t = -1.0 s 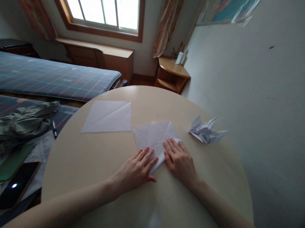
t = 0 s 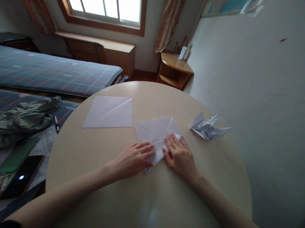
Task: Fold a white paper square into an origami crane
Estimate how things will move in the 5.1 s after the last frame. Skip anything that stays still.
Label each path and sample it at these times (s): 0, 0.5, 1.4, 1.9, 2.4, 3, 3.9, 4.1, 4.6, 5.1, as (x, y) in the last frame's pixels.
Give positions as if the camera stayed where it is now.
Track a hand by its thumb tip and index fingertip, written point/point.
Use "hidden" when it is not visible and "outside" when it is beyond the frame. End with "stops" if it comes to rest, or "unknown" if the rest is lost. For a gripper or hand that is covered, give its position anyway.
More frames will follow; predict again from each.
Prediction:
white paper square: (155, 139) (155, 139) (158, 143) (151, 157) (151, 155) (149, 148) stops
left hand: (152, 164)/(156, 154) (148, 166)/(150, 166) (152, 162)/(157, 152) (153, 164)/(155, 163) (151, 157)/(159, 148) (159, 147)/(157, 143) stops
right hand: (164, 149)/(164, 138) (164, 148)/(163, 138) (167, 147)/(161, 137) (165, 146)/(153, 144) (166, 148)/(161, 134) (171, 158)/(163, 149) (175, 162)/(165, 153) (176, 164)/(166, 154) (179, 166)/(169, 152) (177, 165)/(170, 151)

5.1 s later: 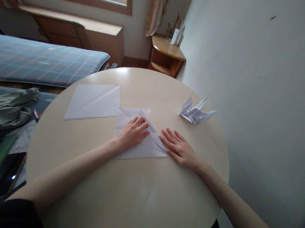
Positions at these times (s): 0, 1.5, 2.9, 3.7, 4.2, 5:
left hand: (149, 132)/(148, 129) (146, 127)/(147, 127) (145, 127)/(146, 126) (145, 127)/(146, 126) (144, 127)/(148, 127) (157, 155)/(164, 148)
right hand: (166, 150)/(159, 136) (162, 144)/(154, 136) (165, 147)/(157, 133) (165, 145)/(158, 132) (169, 147)/(170, 132) (167, 148)/(171, 133)

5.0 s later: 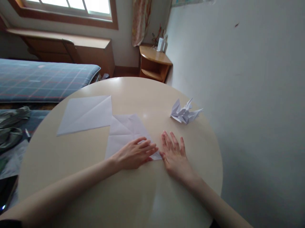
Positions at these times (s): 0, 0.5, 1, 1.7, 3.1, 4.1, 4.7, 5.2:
left hand: (152, 159)/(159, 151) (150, 154)/(156, 145) (147, 145)/(151, 136) (146, 143)/(150, 135) (140, 139)/(140, 129) (140, 136)/(143, 127) stops
right hand: (162, 151)/(163, 135) (162, 151)/(163, 135) (162, 152)/(163, 135) (162, 152)/(162, 136) (157, 163)/(149, 149) (166, 169)/(157, 162) (149, 136)/(157, 138) (151, 138)/(158, 141)

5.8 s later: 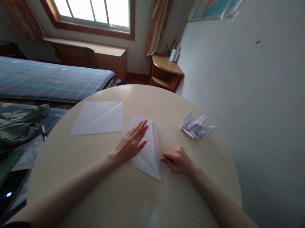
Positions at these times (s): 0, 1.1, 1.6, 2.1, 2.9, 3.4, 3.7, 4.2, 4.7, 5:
white paper square: (142, 146) (142, 144) (141, 140) (140, 149) (143, 156) (145, 162) (147, 169) stops
left hand: (145, 140)/(149, 126) (154, 183)/(157, 166) (145, 157)/(144, 162) (139, 153)/(139, 157) (147, 162)/(153, 156) (152, 175)/(154, 160) (154, 179)/(154, 163) (153, 176)/(154, 165) (152, 173)/(154, 165) (153, 175)/(158, 165)
right hand: (159, 159)/(168, 164) (164, 153)/(155, 149) (162, 152)/(158, 154) (164, 143)/(162, 142) (162, 147)/(160, 138) (162, 147)/(160, 135) (161, 147)/(158, 135) (161, 149)/(156, 137) stops

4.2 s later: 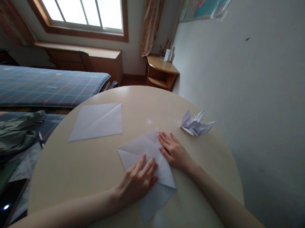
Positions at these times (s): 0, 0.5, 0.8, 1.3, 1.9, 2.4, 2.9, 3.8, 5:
right hand: (161, 148)/(156, 136) (161, 148)/(155, 136) (161, 148)/(155, 136) (160, 142)/(156, 133) (164, 135)/(159, 128) (163, 148)/(170, 152) (163, 144)/(168, 148) (162, 127)/(164, 131) (160, 129)/(162, 134)

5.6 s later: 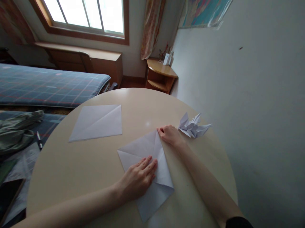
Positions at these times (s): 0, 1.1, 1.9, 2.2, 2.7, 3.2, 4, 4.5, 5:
white paper square: (147, 171) (147, 170) (152, 170) (152, 169) (153, 169) (152, 167) (151, 168) stops
left hand: (153, 175)/(158, 166) (153, 174)/(157, 166) (152, 171)/(156, 160) (150, 169)/(155, 160) (149, 167)/(154, 160) (144, 156)/(144, 147) (132, 146)/(137, 136) (133, 148)/(134, 127) (144, 170)/(153, 149)
right hand: (158, 129)/(160, 134) (163, 150)/(167, 153) (172, 151)/(156, 149) (166, 147)/(164, 147) (163, 148)/(154, 141) (162, 142)/(155, 136) (154, 149)/(152, 136) unknown

